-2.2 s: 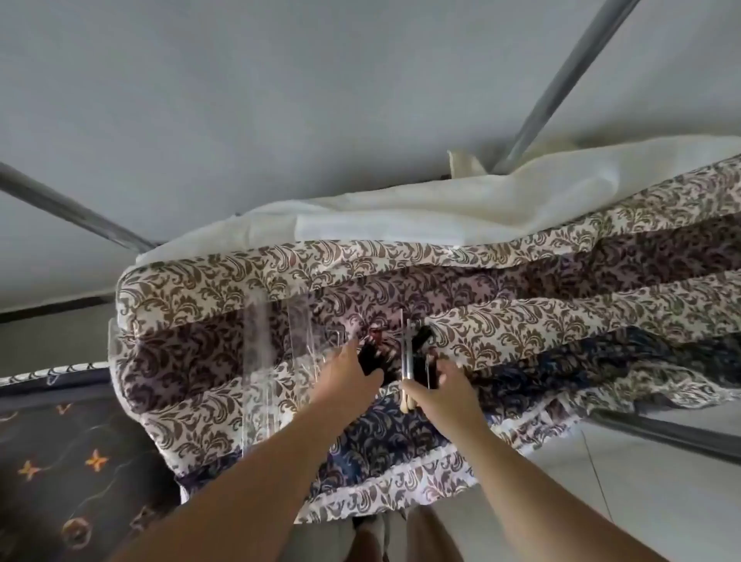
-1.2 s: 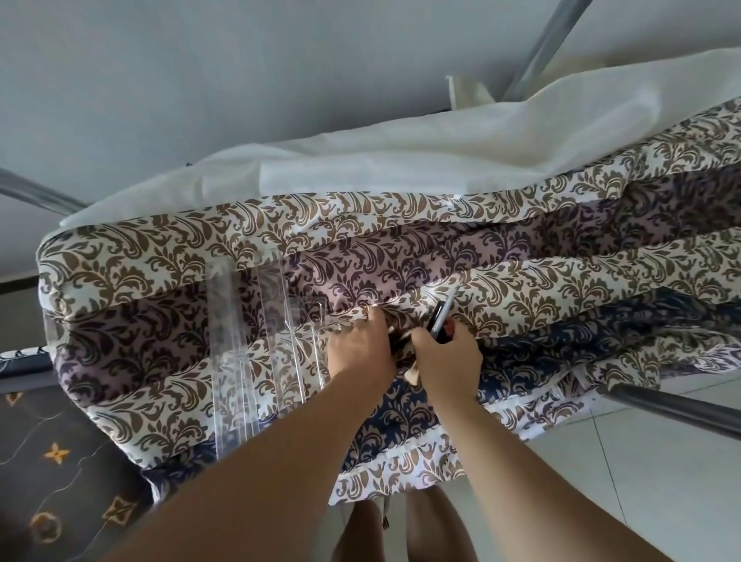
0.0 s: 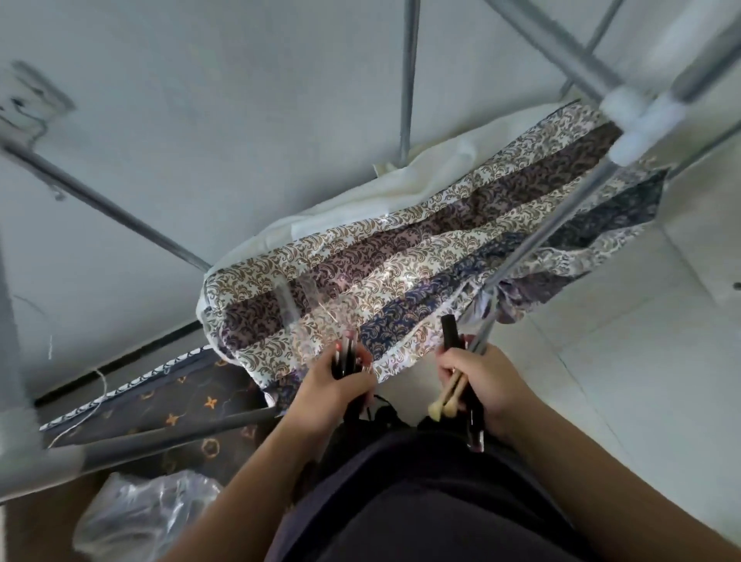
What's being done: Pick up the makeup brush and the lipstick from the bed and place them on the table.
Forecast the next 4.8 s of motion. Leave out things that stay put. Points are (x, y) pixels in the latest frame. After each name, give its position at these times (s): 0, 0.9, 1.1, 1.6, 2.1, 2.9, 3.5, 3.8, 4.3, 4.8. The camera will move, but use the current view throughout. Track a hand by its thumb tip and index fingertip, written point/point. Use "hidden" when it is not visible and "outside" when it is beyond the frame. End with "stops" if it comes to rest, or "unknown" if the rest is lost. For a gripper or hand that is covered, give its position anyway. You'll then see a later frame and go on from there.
bunch of black lipsticks: (346, 365) outside outside outside hidden hidden hidden hidden hidden hidden
bunch of makeup brushes and lipsticks: (462, 373) outside outside hidden hidden hidden hidden hidden hidden hidden
left hand: (377, 382)/(371, 363) outside outside unknown
right hand: (436, 365)/(446, 375) outside outside unknown

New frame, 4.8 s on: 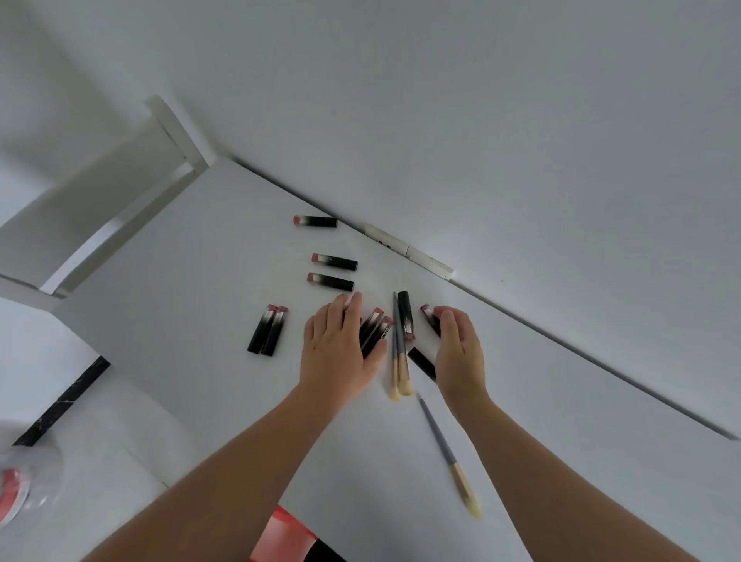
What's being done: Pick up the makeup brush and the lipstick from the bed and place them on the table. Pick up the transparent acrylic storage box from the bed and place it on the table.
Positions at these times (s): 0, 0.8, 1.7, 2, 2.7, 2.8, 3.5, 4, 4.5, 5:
bunch of black lipsticks: (370, 331) (352, 330) stops
left hand: (380, 338)/(354, 295) (384, 420)/(390, 400) outside outside unknown
right hand: (443, 314)/(428, 312) (586, 449)/(563, 413) outside outside unknown

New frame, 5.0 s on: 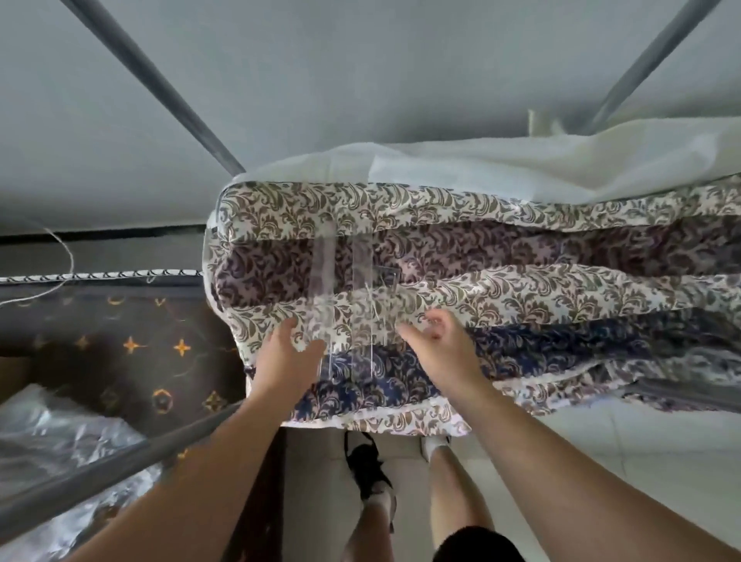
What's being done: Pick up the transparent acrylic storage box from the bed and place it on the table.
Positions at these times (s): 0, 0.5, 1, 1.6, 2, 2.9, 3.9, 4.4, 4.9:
long clear acrylic shelf pieces: (321, 301) (322, 298) (332, 298) (318, 299) (336, 499) hidden hidden hidden hidden
long clear acrylic shelf: (362, 304) (360, 290) (374, 289) (471, 275) outside hidden hidden hidden hidden
small clear acrylic side panel: (389, 311) (361, 321) (365, 307) (453, 308) outside hidden hidden hidden hidden
small clear acrylic side panel: hidden hidden hidden (476, 357) outside hidden hidden hidden hidden
left hand: (317, 337)/(294, 316) (338, 327)/(313, 313) (350, 321)/(334, 315) (330, 355)/(325, 340) outside/(358, 501) unknown
right hand: (398, 320)/(420, 310) (352, 300)/(386, 293) (366, 287)/(377, 285) (453, 302)/(462, 299) outside unknown

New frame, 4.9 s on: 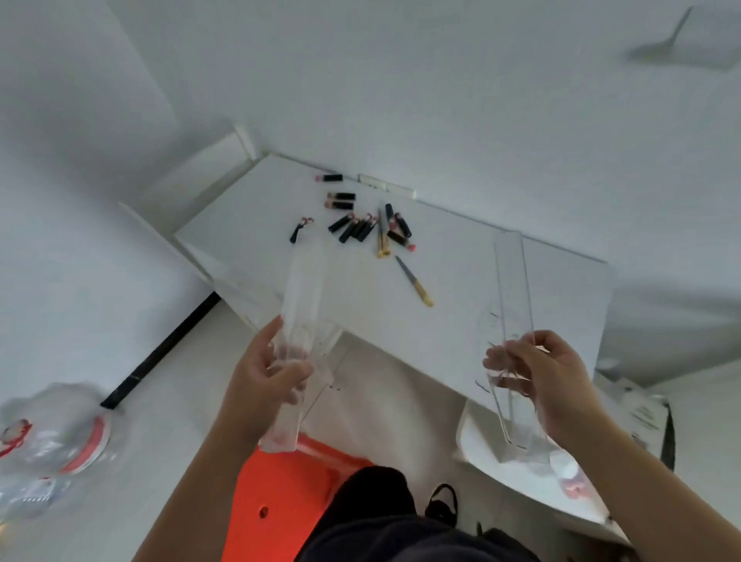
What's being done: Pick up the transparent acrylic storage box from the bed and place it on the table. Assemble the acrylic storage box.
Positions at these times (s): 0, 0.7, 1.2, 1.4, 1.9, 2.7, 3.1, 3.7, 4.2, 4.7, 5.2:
long clear acrylic shelf pieces: (296, 338) (359, 235) (400, 226) (412, 227) (388, 238) (381, 242) (381, 241) (385, 241) (375, 229) (372, 238) (372, 248)
long clear acrylic shelf: (519, 348) (445, 239) (448, 222) (451, 215) (408, 242) (385, 274) (388, 267) stops
small clear acrylic side panel: (501, 371) (453, 281) (464, 264) (474, 258) (465, 252) (447, 262) (451, 266) stops
small clear acrylic side panel: (511, 400) (438, 258) (448, 241) (453, 235) (430, 250) (395, 273) (409, 271) (427, 270) (421, 273) (421, 274) (439, 287)
left hand: (308, 367)/(284, 314) (360, 248)/(368, 217) (392, 244)/(406, 213) (408, 243)/(414, 212) (385, 253)/(392, 218) (385, 249)/(388, 220) (389, 245)/(393, 221) (395, 243)/(397, 233) (390, 222)/(387, 217) (390, 223)/(382, 231) (392, 225)/(395, 229)
right hand: (507, 344)/(517, 349) (456, 277)/(465, 281) (467, 263)/(472, 265) (480, 256)/(483, 257) (472, 263)/(470, 262) (437, 258)/(452, 260) (452, 267)/(456, 257) (451, 273)/(478, 263) (454, 270)/(472, 264) (472, 266)/(482, 255) (489, 276)/(505, 265)

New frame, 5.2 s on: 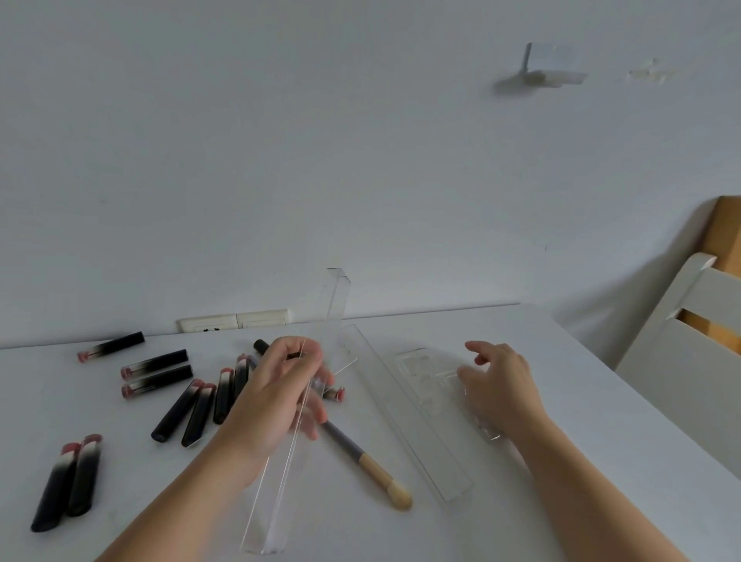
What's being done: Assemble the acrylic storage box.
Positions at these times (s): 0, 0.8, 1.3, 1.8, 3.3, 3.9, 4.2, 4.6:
long clear acrylic shelf pieces: (299, 411) (313, 379) (326, 366) (368, 351) (405, 333) (407, 334) (406, 339) (424, 354)
small clear acrylic side panel: (423, 378) (402, 340) (338, 332) (344, 329) (321, 349) (320, 350) (315, 355) (321, 384)
left hand: (326, 345)/(325, 354) (332, 346)/(345, 352) (348, 331)/(345, 332) (371, 343)/(354, 329) (311, 319)/(336, 309) (317, 322)/(329, 327) (318, 329)/(330, 308) (336, 328)/(338, 333)
right hand: (466, 364)/(467, 342) (394, 332)/(410, 333) (368, 314)/(373, 331) (363, 316)/(367, 342) (393, 363)/(384, 337) (391, 355)/(383, 323) (389, 360)/(380, 324) (400, 376)/(382, 329)

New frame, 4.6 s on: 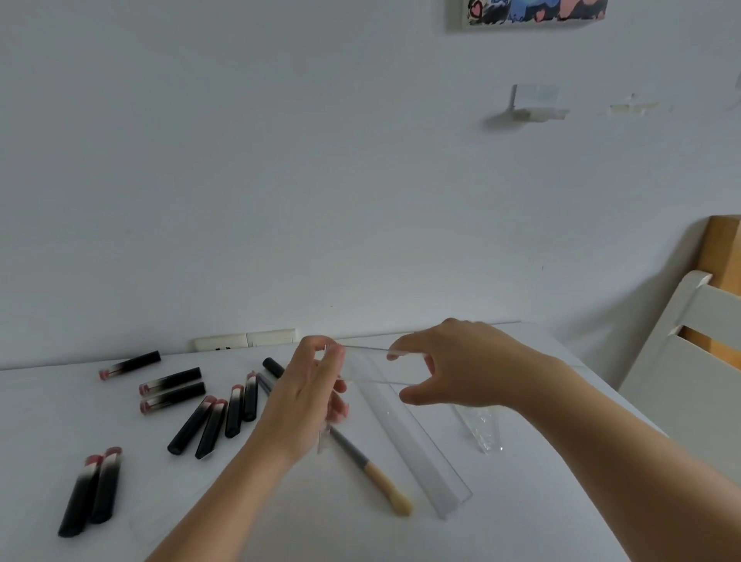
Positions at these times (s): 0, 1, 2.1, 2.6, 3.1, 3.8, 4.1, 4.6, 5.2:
long clear acrylic shelf pieces: (423, 369) (381, 387) (389, 416) (392, 411) (390, 424) (390, 413) (388, 415) (384, 418) (385, 434)
small clear acrylic side panel: (326, 396) (250, 476) (274, 501) (278, 502) (270, 505) (266, 511) (262, 510) (261, 506) (260, 514)
small clear acrylic side panel: (480, 424) (492, 421) (520, 434) (509, 435) (531, 432) (528, 437) (524, 437) (524, 446) (524, 466)
left hand: (340, 344)/(342, 350) (240, 405)/(252, 435) (267, 433)/(283, 437) (269, 441)/(284, 446) (269, 436)/(282, 453) (262, 442)/(279, 442) (262, 437)/(275, 439) (270, 432)/(280, 447) (277, 435)/(283, 451)
right hand: (400, 389)/(383, 345) (459, 395)/(493, 377) (493, 417)/(506, 396) (496, 400)/(487, 378) (501, 421)/(475, 389) (480, 415)/(467, 383) (494, 361)/(464, 376) (497, 380)/(474, 388) (496, 395)/(478, 398)

